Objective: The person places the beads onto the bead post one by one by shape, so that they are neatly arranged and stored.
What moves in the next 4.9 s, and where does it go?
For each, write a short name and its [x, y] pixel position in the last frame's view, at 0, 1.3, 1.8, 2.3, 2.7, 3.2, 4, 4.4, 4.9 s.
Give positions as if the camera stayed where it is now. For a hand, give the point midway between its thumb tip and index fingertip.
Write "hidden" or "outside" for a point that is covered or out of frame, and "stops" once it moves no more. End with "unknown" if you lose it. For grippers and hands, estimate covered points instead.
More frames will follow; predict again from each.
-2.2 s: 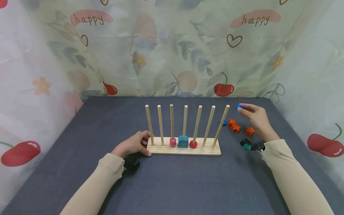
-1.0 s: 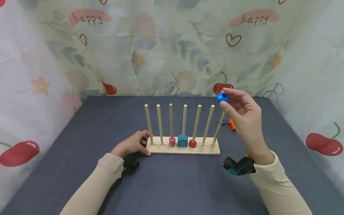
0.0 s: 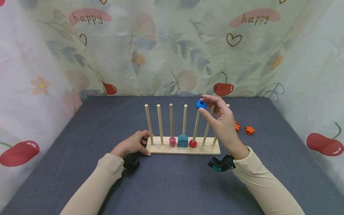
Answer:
blue round bead: [201, 105] [196, 134] [193, 141] stops
right hand: [201, 104] [195, 131] [194, 137] [194, 137] [194, 138] [200, 143] [219, 139] [225, 120] [224, 114]

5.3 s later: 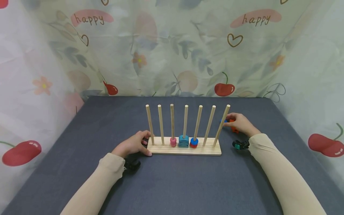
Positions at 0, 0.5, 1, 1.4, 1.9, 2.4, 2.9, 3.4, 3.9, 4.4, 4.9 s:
blue round bead: [226, 122] [226, 121] [227, 116] [227, 109] [235, 96] [224, 96] [208, 101] [203, 103] [201, 107] [199, 114] [197, 125]
right hand: [222, 120] [222, 121] [224, 115] [224, 108] [230, 96] [222, 97] [207, 102] [202, 104] [201, 105] [199, 111] [197, 123]

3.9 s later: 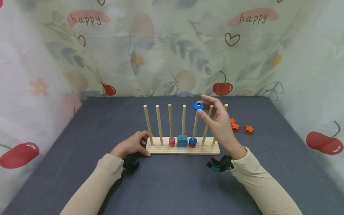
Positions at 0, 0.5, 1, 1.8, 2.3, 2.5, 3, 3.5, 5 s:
blue round bead: [199, 106] [197, 113] [196, 125] [193, 138] stops
right hand: [199, 104] [198, 110] [196, 122] [194, 136] [193, 137] [193, 137] [195, 137] [205, 143] [230, 120]

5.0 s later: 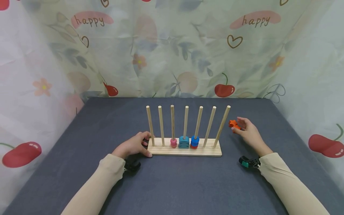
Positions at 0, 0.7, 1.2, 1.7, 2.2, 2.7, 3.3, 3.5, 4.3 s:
orange star bead: [237, 127] [237, 128] [235, 128] [232, 120] [235, 111] [241, 101] [233, 98] [229, 97] [217, 104]
right hand: [232, 122] [232, 126] [231, 126] [228, 117] [234, 109] [236, 100] [228, 97] [226, 97] [212, 103]

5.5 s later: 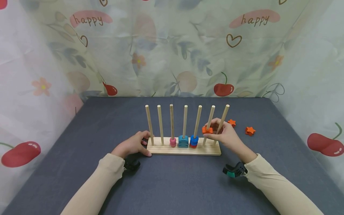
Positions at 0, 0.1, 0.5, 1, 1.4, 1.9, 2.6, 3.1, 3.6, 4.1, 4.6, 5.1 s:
orange star bead: [207, 130] [207, 133] [205, 140] [204, 141] stops
right hand: [204, 131] [204, 133] [202, 140] [201, 141] [200, 142] [200, 142] [209, 135] [225, 115] [228, 111] [226, 121] [225, 118] [225, 111]

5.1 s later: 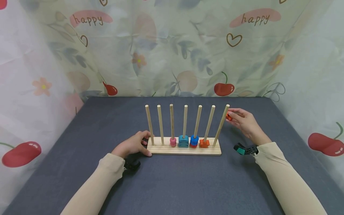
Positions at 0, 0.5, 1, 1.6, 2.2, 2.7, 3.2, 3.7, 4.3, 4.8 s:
orange star bead: [230, 116] [232, 108] [235, 95] [229, 95] [217, 102] [214, 106] [212, 115] [208, 126] [205, 137] [205, 139]
right hand: [226, 111] [226, 106] [232, 94] [227, 94] [215, 100] [211, 105] [210, 114] [206, 125] [204, 136] [203, 139]

